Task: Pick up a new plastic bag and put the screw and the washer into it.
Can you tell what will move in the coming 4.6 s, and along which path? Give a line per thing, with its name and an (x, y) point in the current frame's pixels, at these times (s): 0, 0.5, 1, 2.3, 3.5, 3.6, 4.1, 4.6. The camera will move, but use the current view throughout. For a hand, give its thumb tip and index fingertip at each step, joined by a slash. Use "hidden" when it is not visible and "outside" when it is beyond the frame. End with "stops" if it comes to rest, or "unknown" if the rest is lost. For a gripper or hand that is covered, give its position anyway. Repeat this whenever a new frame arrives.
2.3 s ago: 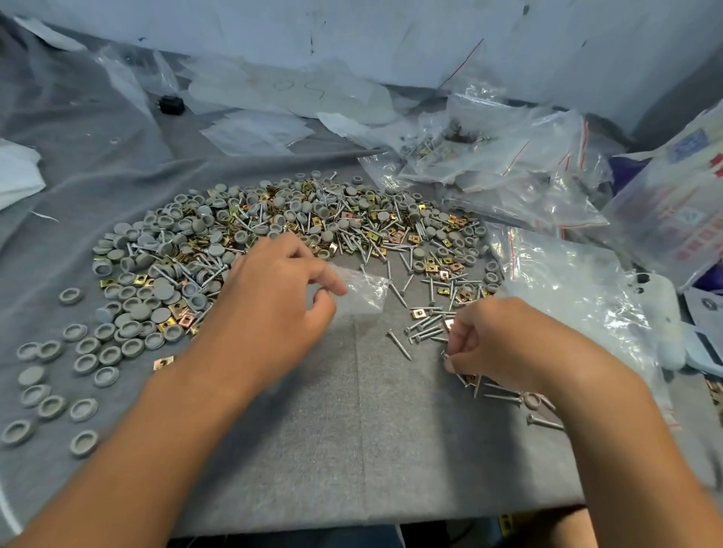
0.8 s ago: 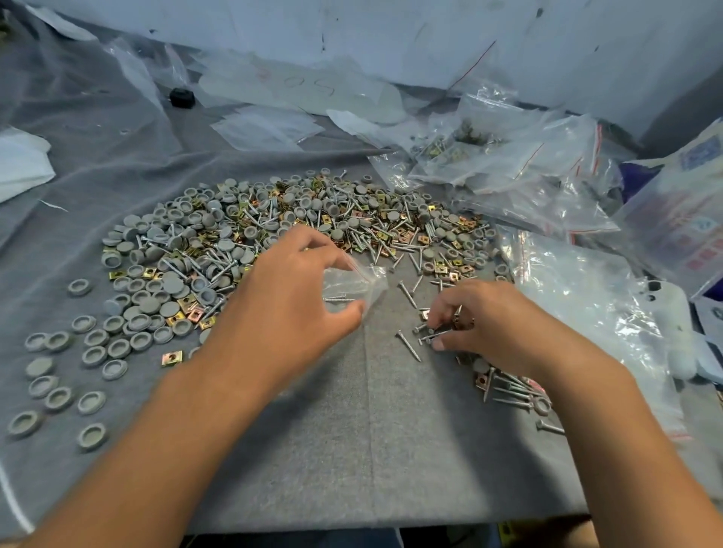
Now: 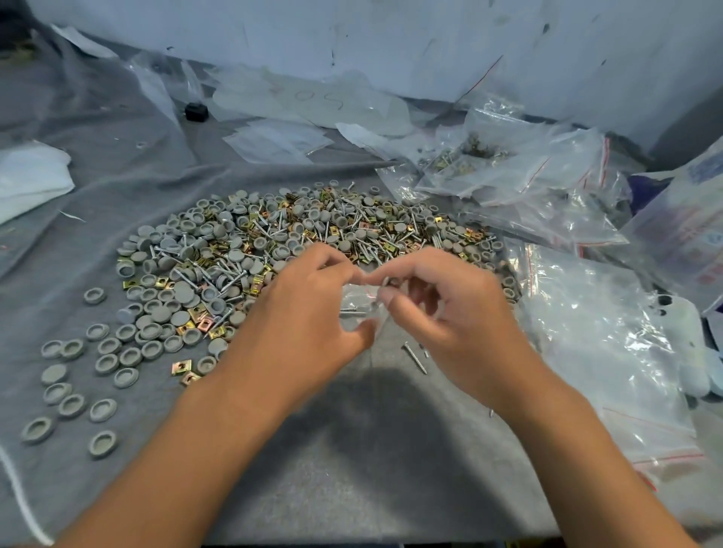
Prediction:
small clear zip bag: (359, 303) (363, 299) (367, 299) (378, 306) (345, 300) (346, 300) (362, 297) (359, 294)
silver screw: hidden (432, 339) (428, 339) (380, 257) hidden hidden hidden hidden
round grey cap washer: hidden hidden hidden hidden (338, 284) (349, 295) hidden hidden
round grey cap washer: hidden hidden hidden hidden hidden hidden (276, 256) (292, 234)
left hand: (384, 321)/(372, 276) (385, 314)/(367, 270) (386, 316)/(373, 270) (401, 319)/(389, 279) (368, 302)/(349, 271) (371, 302)/(360, 269) (375, 332)/(359, 297) (365, 313)/(346, 285)
right hand: (383, 290)/(369, 280) (445, 325)/(440, 315) (427, 342)/(427, 337) (384, 246)/(377, 238) (340, 300)/(323, 277) (350, 304)/(328, 284) (287, 255)/(258, 253) (291, 242)/(291, 237)

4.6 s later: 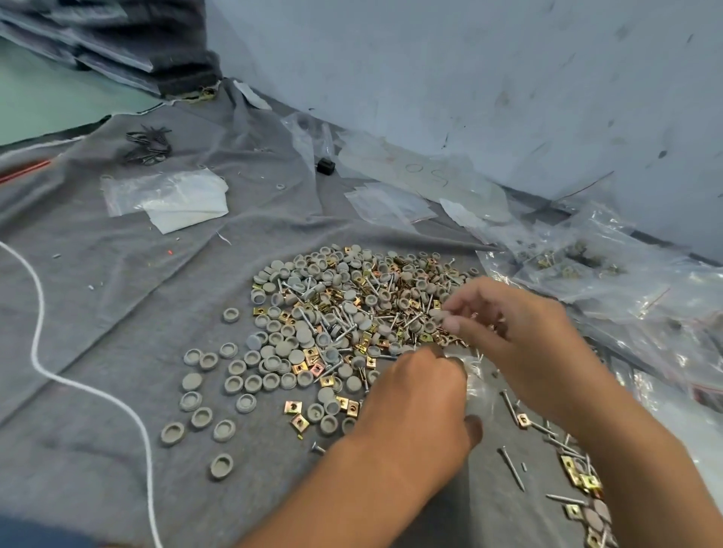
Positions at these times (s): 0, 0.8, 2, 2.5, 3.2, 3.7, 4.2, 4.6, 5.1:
small clear zip bag: (474, 384) (474, 388) (469, 394) (483, 410) (486, 411) (483, 393) (488, 394) (494, 429) (482, 398)
square brass clip washer: hidden hidden hidden hidden (393, 339) (485, 340) hidden hidden hidden
left hand: (480, 407)/(459, 369) (497, 428)/(474, 400) (486, 413)/(479, 385) (486, 436)/(473, 413) (481, 435)/(470, 405) (496, 404)/(479, 367) (502, 407)/(491, 370) (495, 431)/(493, 396) (495, 415)/(481, 382)
right hand: (436, 323)/(441, 320) (408, 345)/(398, 330) (465, 414)/(468, 406) (414, 333)/(395, 319) (397, 340)/(392, 335) (493, 352)/(486, 354) (492, 360)/(495, 363) (426, 343)/(423, 329) (488, 335)/(479, 328)

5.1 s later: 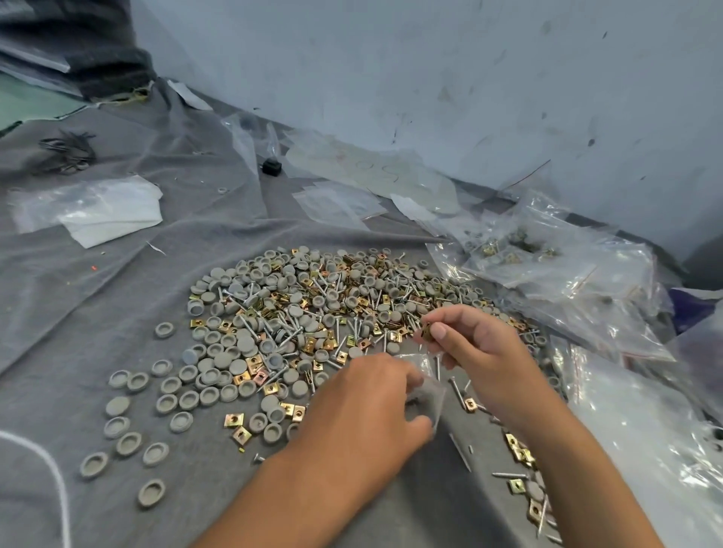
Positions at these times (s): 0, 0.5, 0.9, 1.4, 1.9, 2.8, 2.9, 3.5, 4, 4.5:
small clear zip bag: (425, 390) (412, 381) (415, 381) (417, 385) (426, 386) (435, 398) (431, 397) (433, 400) (428, 409) (413, 378)
square brass clip washer: (428, 332) (427, 365) (432, 369) (428, 368) (421, 378) hidden hidden hidden hidden hidden
left hand: (436, 405)/(424, 374) (447, 384)/(439, 353) (444, 377)/(428, 382) (449, 380)/(431, 383) (436, 387)/(418, 388) (454, 400)/(441, 371) (452, 399)/(439, 370) (448, 395)/(439, 364) (435, 386)/(435, 368) (435, 382)/(425, 348)
right hand: (429, 327)/(419, 321) (429, 374)/(435, 353) (437, 368)/(432, 360) (433, 368)/(427, 366) (483, 355)/(458, 351) (418, 336)/(409, 326) (394, 343)/(385, 324) (402, 336)/(388, 327) (369, 350)/(365, 354) (433, 321)/(423, 310)

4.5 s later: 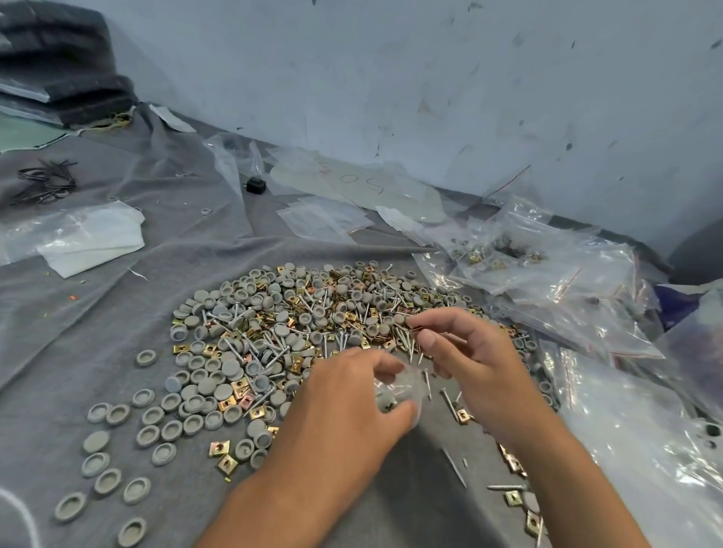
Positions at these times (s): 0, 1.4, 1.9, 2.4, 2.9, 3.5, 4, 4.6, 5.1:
small clear zip bag: (400, 393) (403, 386) (429, 385) (427, 384) (417, 371) (428, 378) (427, 391) (424, 395) (426, 399)
left hand: (422, 396)/(411, 362) (450, 416)/(432, 373) (430, 359)/(410, 336) (411, 349)/(390, 305) (415, 342)/(390, 303) (432, 348)/(405, 310) (439, 347)/(393, 296) (428, 349)/(394, 297) (440, 355)/(404, 304)
right hand: (417, 334)/(406, 324) (427, 381)/(424, 382) (475, 336)/(491, 302) (479, 340)/(498, 299) (471, 340)/(487, 307) (464, 340)/(480, 301) (469, 339)/(496, 297) (452, 352)/(481, 300) (443, 360)/(471, 307)

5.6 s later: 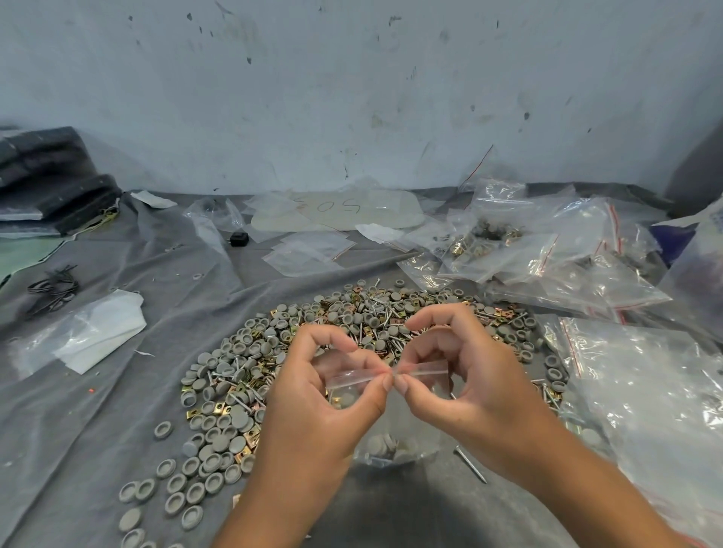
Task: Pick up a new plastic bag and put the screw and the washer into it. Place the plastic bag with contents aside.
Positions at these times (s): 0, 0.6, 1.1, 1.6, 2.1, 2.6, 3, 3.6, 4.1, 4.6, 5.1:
small clear zip bag: (393, 415) (403, 408) (415, 405) (415, 406) (414, 408) (417, 410) (423, 394) (487, 214) (495, 229) stops
small clear zip bag with red stripe: hidden hidden hidden hidden hidden hidden hidden hidden (643, 394) (577, 350) (476, 356)
left hand: (394, 379)/(358, 351) (396, 378)/(350, 353) (384, 374)/(342, 346) (393, 375)/(355, 362) (390, 377)/(356, 365) (404, 381)/(349, 376) (392, 389)/(364, 355) (320, 315)/(306, 301) (343, 333)/(334, 311) (484, 422)/(453, 365) (435, 419)/(419, 388)
right hand: (393, 381)/(406, 330) (409, 373)/(418, 320) (409, 366)/(424, 313) (411, 369)/(426, 311) (411, 371)/(426, 314) (405, 378)/(419, 342) (408, 355)/(421, 320) (531, 197)/(536, 197) (647, 412)/(643, 400) (562, 286)/(557, 297) (511, 303)/(505, 310)

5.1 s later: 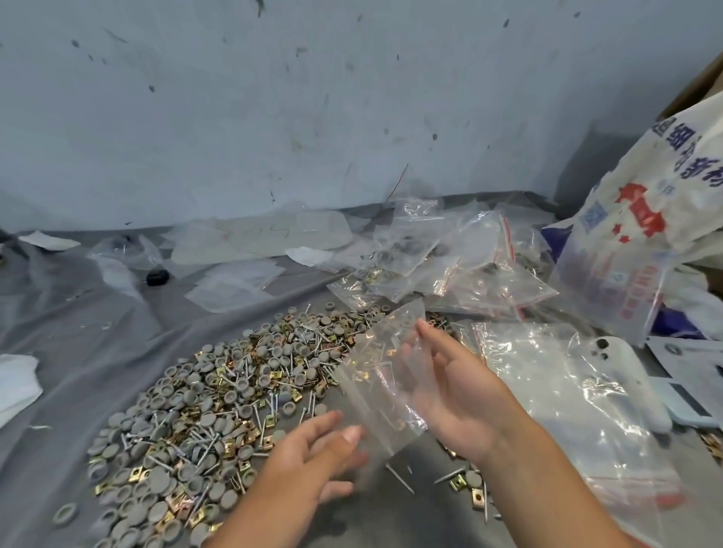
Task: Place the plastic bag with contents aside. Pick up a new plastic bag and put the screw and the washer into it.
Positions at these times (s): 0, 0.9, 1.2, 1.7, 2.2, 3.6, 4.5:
small clear zip bag with red stripe: (386, 379) (346, 401) (336, 366) (333, 389) (335, 380) (318, 397) (322, 414)
left hand: (355, 446)/(345, 414) (325, 411)/(308, 395) (339, 417)/(321, 410) (278, 415)/(310, 387) (328, 426)/(322, 380) (325, 421)/(307, 361) (344, 426)/(337, 393)
right hand: (414, 324)/(406, 333) (356, 363)/(364, 361) (326, 401)/(335, 410) (343, 399)/(353, 410) (335, 410)/(346, 427) (461, 363)/(446, 368) (298, 382)/(292, 375)

